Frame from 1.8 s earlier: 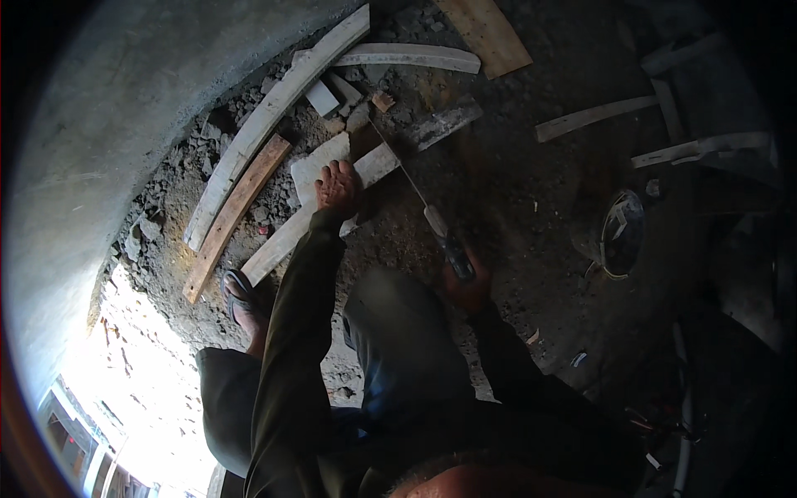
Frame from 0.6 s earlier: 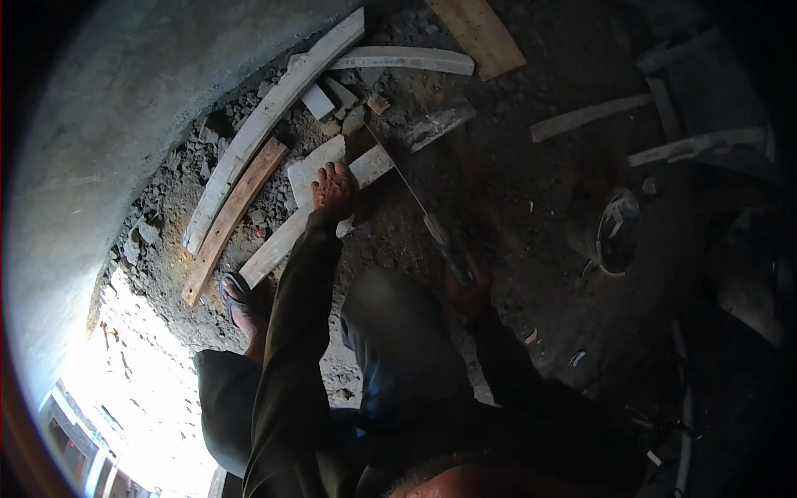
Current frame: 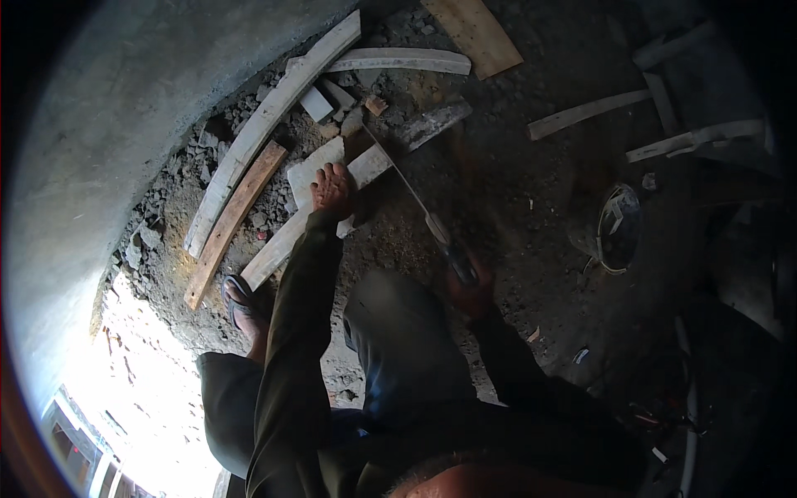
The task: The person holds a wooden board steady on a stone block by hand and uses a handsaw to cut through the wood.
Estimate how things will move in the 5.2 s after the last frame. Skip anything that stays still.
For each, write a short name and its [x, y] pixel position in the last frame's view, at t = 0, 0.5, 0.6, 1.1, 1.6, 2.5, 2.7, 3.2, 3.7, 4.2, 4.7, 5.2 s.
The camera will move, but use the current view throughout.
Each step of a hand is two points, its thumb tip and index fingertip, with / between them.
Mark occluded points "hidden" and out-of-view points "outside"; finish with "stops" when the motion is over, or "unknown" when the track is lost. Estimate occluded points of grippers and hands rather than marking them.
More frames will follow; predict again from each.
handsaw with dark grip: [422, 207] [418, 208] [421, 208] [421, 215] [433, 198] [416, 193] [417, 205] [403, 178] [428, 215] [437, 229] [429, 212] [414, 189]
left hand: [351, 187]/[339, 172] [348, 189]/[336, 172] [349, 189]/[337, 172] [351, 186]/[339, 173] [350, 188]/[337, 167] [350, 170]/[346, 162] stops
right hand: [447, 264]/[456, 237] [445, 264]/[455, 236] [442, 259]/[451, 232] [446, 267]/[454, 238] [459, 264]/[471, 240] [440, 245]/[448, 217] [444, 258]/[450, 229] [435, 248]/[443, 214] [463, 275]/[467, 247] [467, 289]/[474, 262] [463, 275]/[470, 249] [442, 248]/[450, 218]

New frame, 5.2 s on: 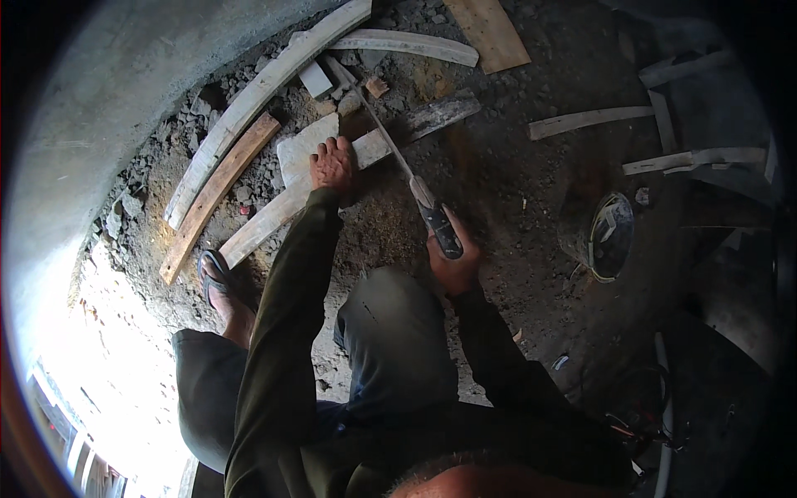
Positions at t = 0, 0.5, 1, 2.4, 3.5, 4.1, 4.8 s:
handsaw with dark grip: [408, 173] [410, 193] [398, 155] [413, 197] [401, 155] stops
right hand: [433, 237]/[444, 207] [436, 254]/[445, 227] [428, 232]/[437, 203] [435, 244]/[442, 218] [428, 219]/[438, 193] [428, 218]/[434, 191] [432, 220]/[438, 196]

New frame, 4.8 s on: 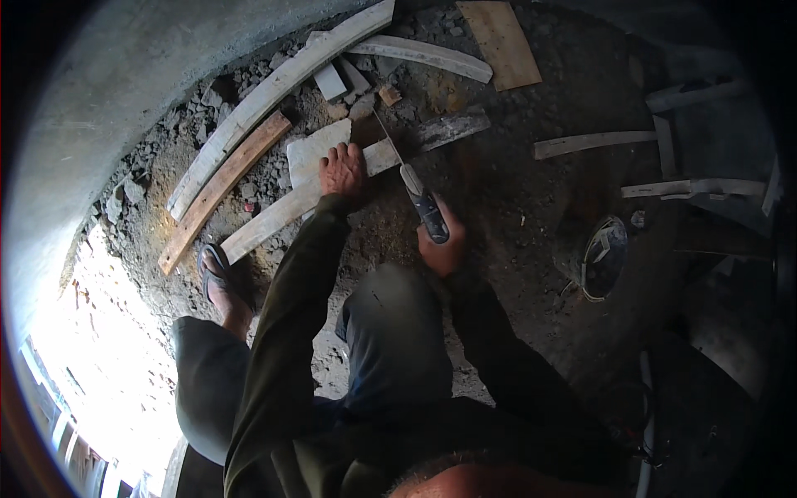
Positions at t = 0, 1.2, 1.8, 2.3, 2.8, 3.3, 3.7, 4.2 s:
handsaw with dark grip: [403, 164] [420, 202] [423, 222] [409, 178] [417, 204] [379, 137] [418, 233] [412, 162]
weathered board with dark stained end: [370, 161] [364, 165] [361, 165] [369, 160] [365, 162] [352, 158] [342, 159] [374, 161]
left hand: [355, 164]/[351, 155] [350, 167]/[347, 160] [345, 167]/[342, 158] [354, 156]/[351, 153] [349, 168]/[345, 160] [348, 173]/[334, 155] [337, 175]/[327, 153] [366, 178]/[359, 152]
right hand: [432, 234]/[440, 212] [436, 261]/[447, 234] [441, 274]/[449, 249] [433, 244]/[441, 222] [432, 266]/[439, 240] [393, 204]/[403, 176] [431, 287]/[445, 258] [429, 221]/[439, 193]

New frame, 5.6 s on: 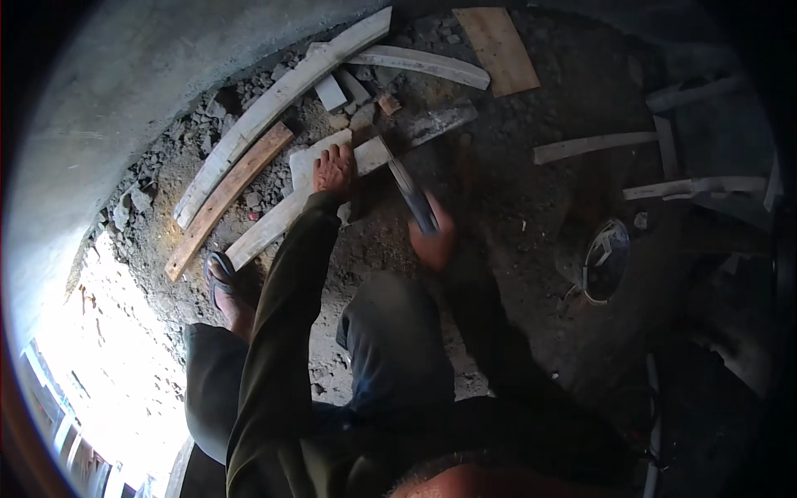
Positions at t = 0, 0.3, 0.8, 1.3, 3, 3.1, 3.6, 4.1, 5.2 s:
handsaw with dark grip: [396, 164] [392, 155] [412, 216] [418, 232] [422, 252] [408, 197] [411, 216] [420, 223] [450, 262]
weathered board with dark stained end: [361, 159] [356, 156] [359, 167] [362, 171] [342, 189] [351, 174] [357, 168] [361, 169] [380, 135]
left hand: [346, 167]/[343, 151] [347, 163]/[343, 149] [347, 175]/[341, 165] [346, 179]/[342, 170] [352, 183]/[345, 170] [357, 172]/[351, 159] [346, 173]/[342, 164] [346, 175]/[344, 165] [399, 171]/[394, 126]
right hand: [441, 265]/[447, 242] [410, 206]/[419, 181] [433, 290]/[444, 264] [435, 278]/[444, 255] [419, 247]/[429, 228] [422, 238]/[434, 219] [428, 261]/[436, 236] [428, 263]/[438, 241] [438, 324]/[453, 306]

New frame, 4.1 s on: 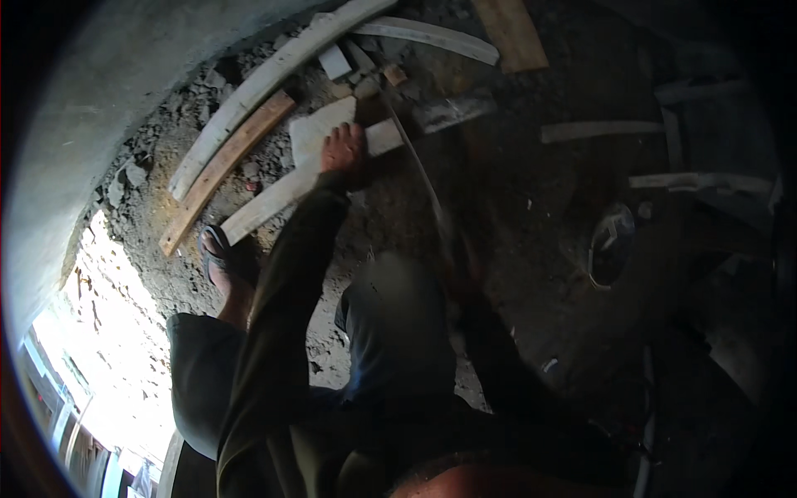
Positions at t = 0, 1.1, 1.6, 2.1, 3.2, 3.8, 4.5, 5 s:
handsaw with dark grip: [432, 193] [459, 239] [468, 245] hidden hidden hidden hidden hidden
weathered board with dark stained end: [371, 141] [422, 115] [525, 105] [463, 107] stops
short reddish-brown plank: [222, 166] [222, 166] [222, 166] [220, 163] [253, 121] [256, 135] [264, 142] [246, 188]
long white plank with angled end: [260, 85] [260, 85] [260, 85] [260, 85] [258, 89] [259, 91] [265, 97] [256, 125]
left hand: [356, 143]/[354, 133] [411, 140]/[409, 94] [571, 129]/[587, 96] [248, 194]/[238, 164] [215, 183]/[205, 166] [216, 188]/[208, 166] [223, 205]/[201, 176] [221, 258]/[193, 219]
right hand: [439, 235]/[450, 213] [443, 303]/[460, 285] [453, 300]/[466, 286] [455, 291]/[471, 282] [465, 277]/[481, 271] [466, 275]/[483, 269] [445, 230]/[464, 218] [261, 144]/[272, 146]

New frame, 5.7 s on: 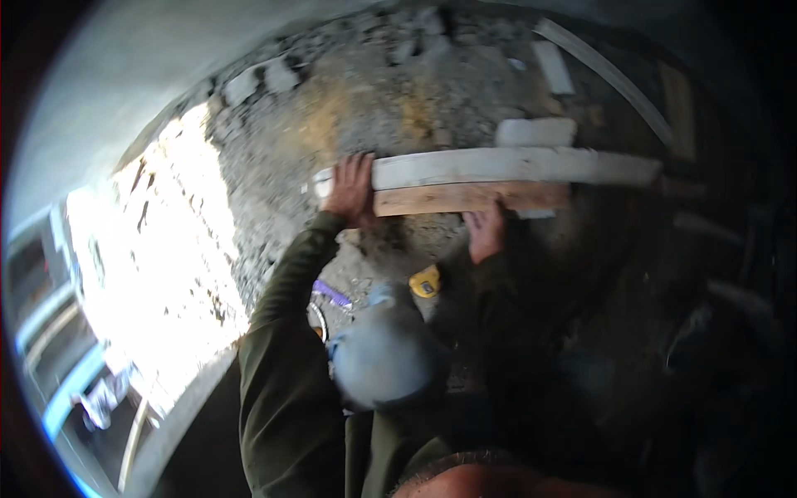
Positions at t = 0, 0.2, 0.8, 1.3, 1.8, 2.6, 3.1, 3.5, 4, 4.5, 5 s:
handsaw with dark grip: hidden hidden hidden hidden [592, 300] [618, 306] [572, 188] [569, 182] [571, 186] [572, 190] [566, 177]
short reddish-brown plank: [451, 197] [441, 198] [443, 197] [457, 195] [461, 191] [450, 176] [454, 182] stops
long white plank with angled end: [486, 166] [474, 164] [477, 164] [520, 161] [521, 158] [507, 141] [504, 147] [503, 149] [503, 151] stops
left hand: [375, 215]/[368, 156] [385, 222]/[371, 162] [389, 220]/[373, 162] [433, 206]/[424, 148] [426, 205]/[422, 148] [415, 204]/[423, 133] [435, 208]/[433, 138] [449, 202]/[432, 137] unknown
right hand: [496, 198]/[485, 193] [499, 196]/[495, 192] [487, 202]/[484, 196] [570, 214]/[551, 227] [566, 340]/[578, 332] [585, 351]/[603, 342] [562, 264]/[575, 248] [562, 259]/[572, 247] [565, 262]/[578, 248] [567, 266]/[578, 252] [562, 254]/[572, 238]

